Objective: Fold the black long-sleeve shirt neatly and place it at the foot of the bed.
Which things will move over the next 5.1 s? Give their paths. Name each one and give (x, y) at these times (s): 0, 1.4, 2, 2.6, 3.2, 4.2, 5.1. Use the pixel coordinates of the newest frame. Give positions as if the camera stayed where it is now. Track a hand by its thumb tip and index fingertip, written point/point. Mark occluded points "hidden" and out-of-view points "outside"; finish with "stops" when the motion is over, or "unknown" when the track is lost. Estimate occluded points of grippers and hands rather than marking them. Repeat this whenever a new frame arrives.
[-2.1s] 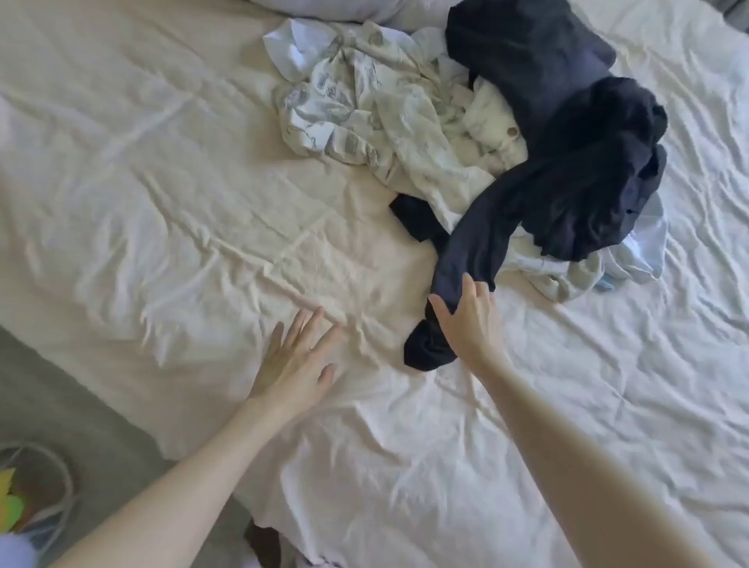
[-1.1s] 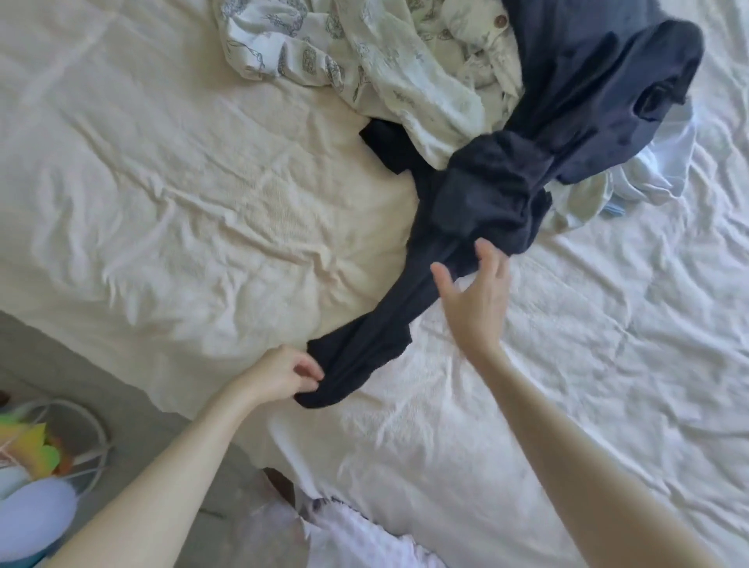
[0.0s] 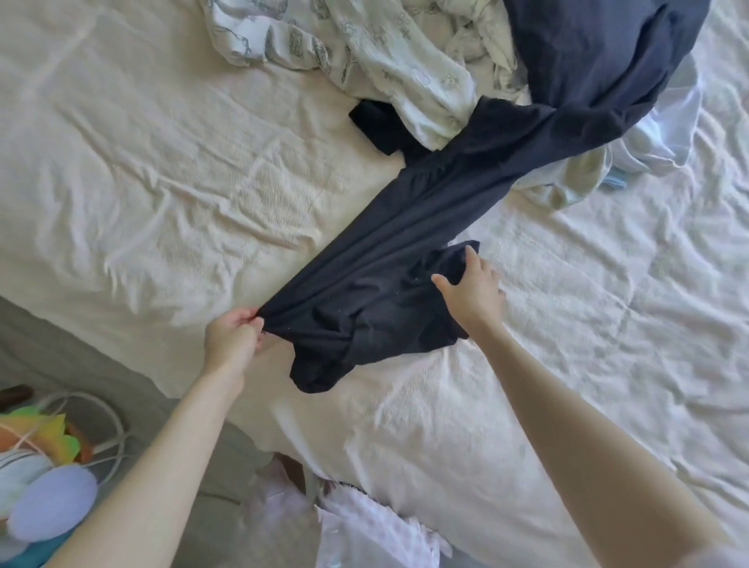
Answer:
black long-sleeve shirt: (404, 252) (439, 296) (447, 314) (467, 313) (480, 247) hidden hidden
left hand: (254, 322)/(262, 310) (416, 292)/(435, 278) (401, 331)/(406, 321) (442, 293)/(454, 269) outside unknown
right hand: (438, 272)/(467, 249) (460, 292)/(455, 292) (508, 320)/(508, 273) (581, 286)/(579, 291) unknown

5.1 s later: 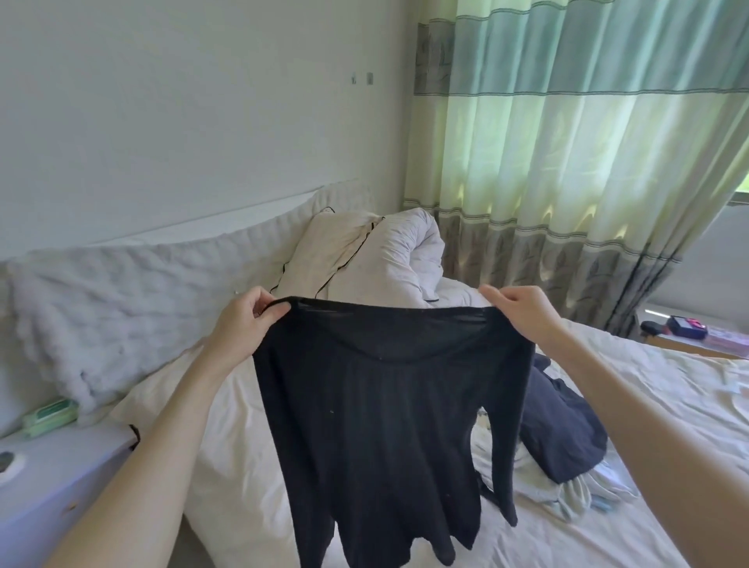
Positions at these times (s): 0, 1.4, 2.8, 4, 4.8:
black long-sleeve shirt: (392, 422) outside (390, 533) (403, 560) outside
left hand: (288, 302)/(282, 310) outside (337, 438)/(332, 446) (276, 502)/(270, 503) (233, 528)/(237, 517)
right hand: (479, 283)/(506, 309) outside (434, 438)/(440, 449) (356, 517)/(358, 493) (343, 492)/(348, 483)

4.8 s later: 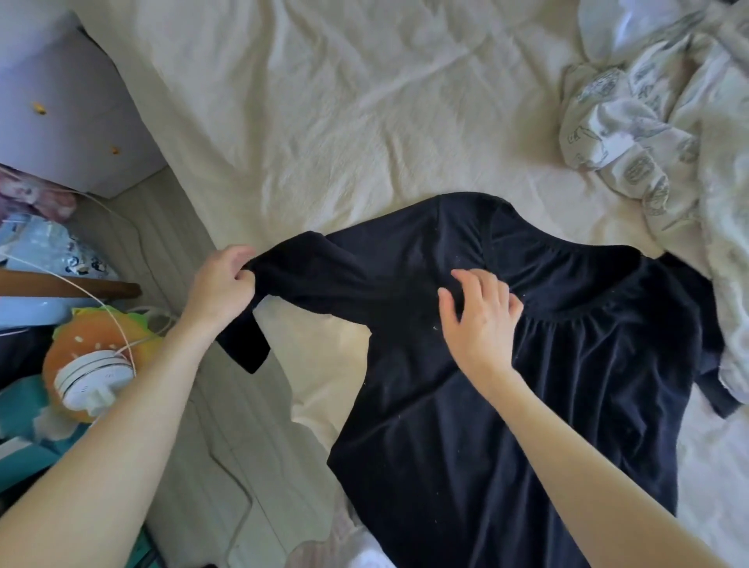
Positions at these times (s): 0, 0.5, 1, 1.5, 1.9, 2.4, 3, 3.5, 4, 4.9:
black long-sleeve shirt: (503, 427) (485, 382) (495, 388) (513, 373) (510, 378) (516, 433) (485, 423) (545, 470) (512, 395) (538, 433)
left hand: (241, 271)/(252, 249) (401, 186)/(396, 192) (446, 185)/(442, 170) (490, 103)/(483, 104) (483, 164)/(475, 135) (542, 393)/(552, 350) (544, 397)/(555, 350) (553, 410)/(561, 366) (618, 424)/(653, 389) (703, 369)/(720, 354)
right hand: (446, 290)/(458, 273) (493, 202)/(497, 205) (624, 224)/(618, 214) (715, 210)/(705, 201) (686, 240)/(691, 227) (683, 393)/(710, 427) (719, 500)/(725, 509) outside outside outside

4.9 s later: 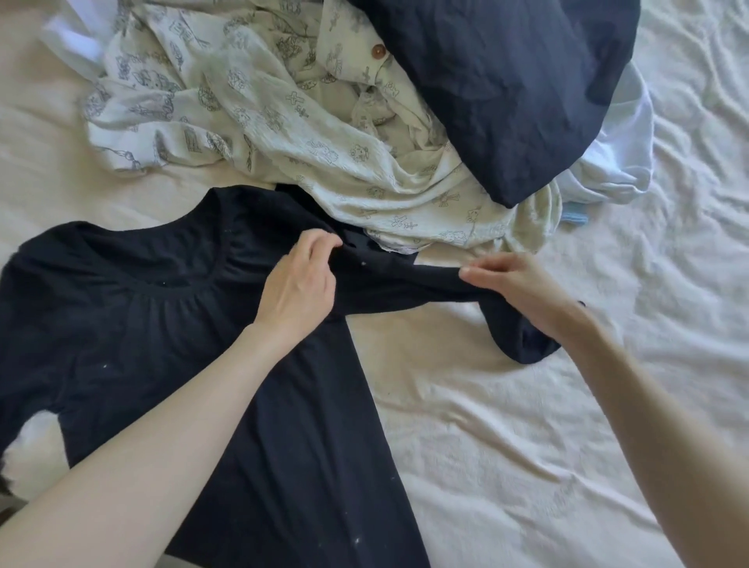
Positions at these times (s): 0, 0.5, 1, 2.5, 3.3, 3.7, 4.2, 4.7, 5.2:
black long-sleeve shirt: (234, 416) (249, 414) (258, 399) (254, 391) (252, 400) (233, 400) (244, 386) (236, 395) (236, 396)
left hand: (321, 264)/(332, 240) (394, 285)/(385, 270) (346, 197)/(357, 165) (128, 450)/(124, 428) (105, 436)/(110, 417) (257, 264)/(264, 249) (307, 184)/(306, 206) (288, 242)/(283, 240) (280, 206)/(261, 227)
right hand: (456, 273)/(458, 283) (471, 316)/(473, 305) (553, 238)/(548, 241) (325, 333)/(325, 349) (319, 317)/(328, 312) (335, 309)/(326, 308) (363, 300)/(350, 296) (308, 320)/(317, 330) (336, 302)/(323, 308)

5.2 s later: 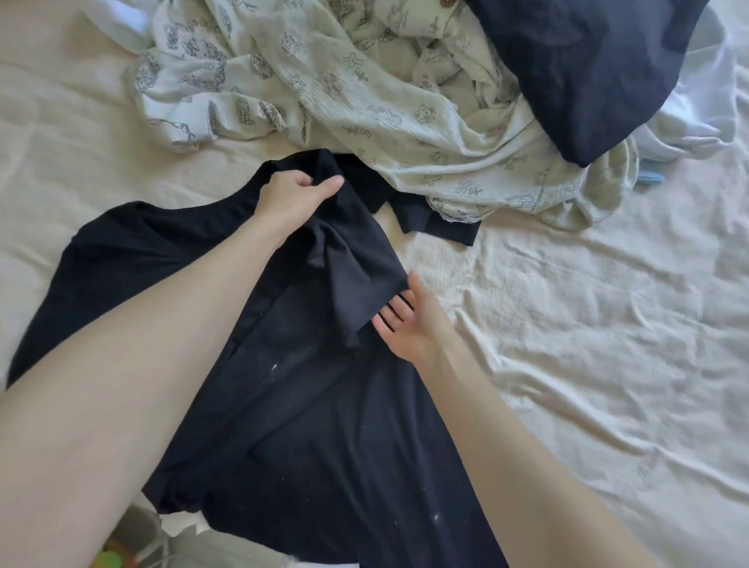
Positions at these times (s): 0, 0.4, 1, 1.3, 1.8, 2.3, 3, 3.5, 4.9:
black long-sleeve shirt: (298, 375) (302, 377) (298, 377) (285, 409) (249, 465) (276, 442) (293, 399) (296, 404) (278, 382)
left hand: (339, 175)/(320, 199) (347, 178)/(321, 170) (210, 425)/(185, 414) (172, 455)/(165, 463) (118, 554)/(127, 550) outside (228, 493)/(219, 487) (234, 561)/(229, 565) (49, 436)/(52, 420)
right hand: (400, 274)/(387, 281) (414, 282)/(402, 285) (314, 420)/(312, 424) (224, 459)/(227, 461) (192, 564)/(196, 550) outside (351, 513)/(350, 463) (349, 554)/(333, 501) (211, 477)/(200, 425)

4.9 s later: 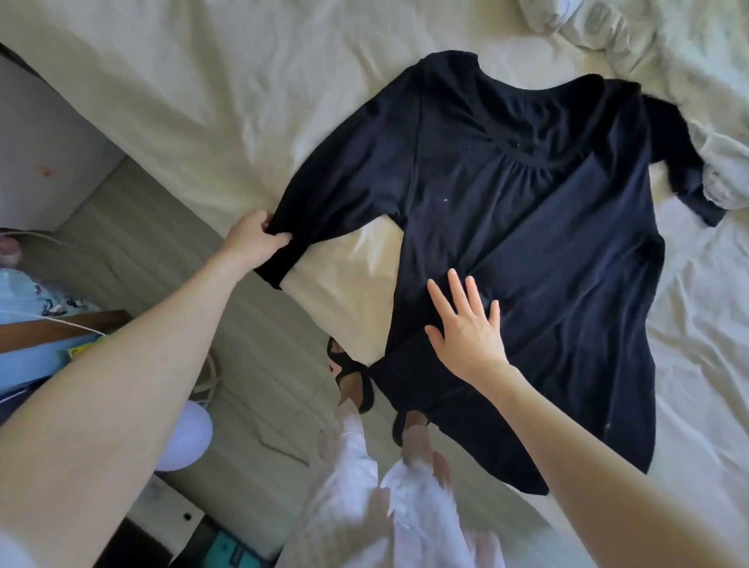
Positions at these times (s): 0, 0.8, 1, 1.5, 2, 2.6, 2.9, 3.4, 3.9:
black long-sleeve shirt: (521, 269) (573, 300) (552, 302) (559, 300) (547, 298) (564, 309) (561, 309) (557, 307) (566, 304)
left hand: (290, 232)/(283, 221) (535, 312)/(527, 288) (584, 387)/(579, 333) (553, 391)/(533, 380) (542, 385)/(546, 372) (568, 372)/(557, 361) (549, 390)/(548, 387) (540, 416)/(528, 402) (487, 387)/(476, 372)
right hand: (429, 324)/(433, 278) (540, 360)/(522, 355) (595, 389)/(577, 377) (595, 384)/(574, 381) (568, 445)/(596, 405) (647, 432)/(637, 438) (614, 440)/(620, 432) (650, 456)/(658, 462) (675, 400)/(675, 385)

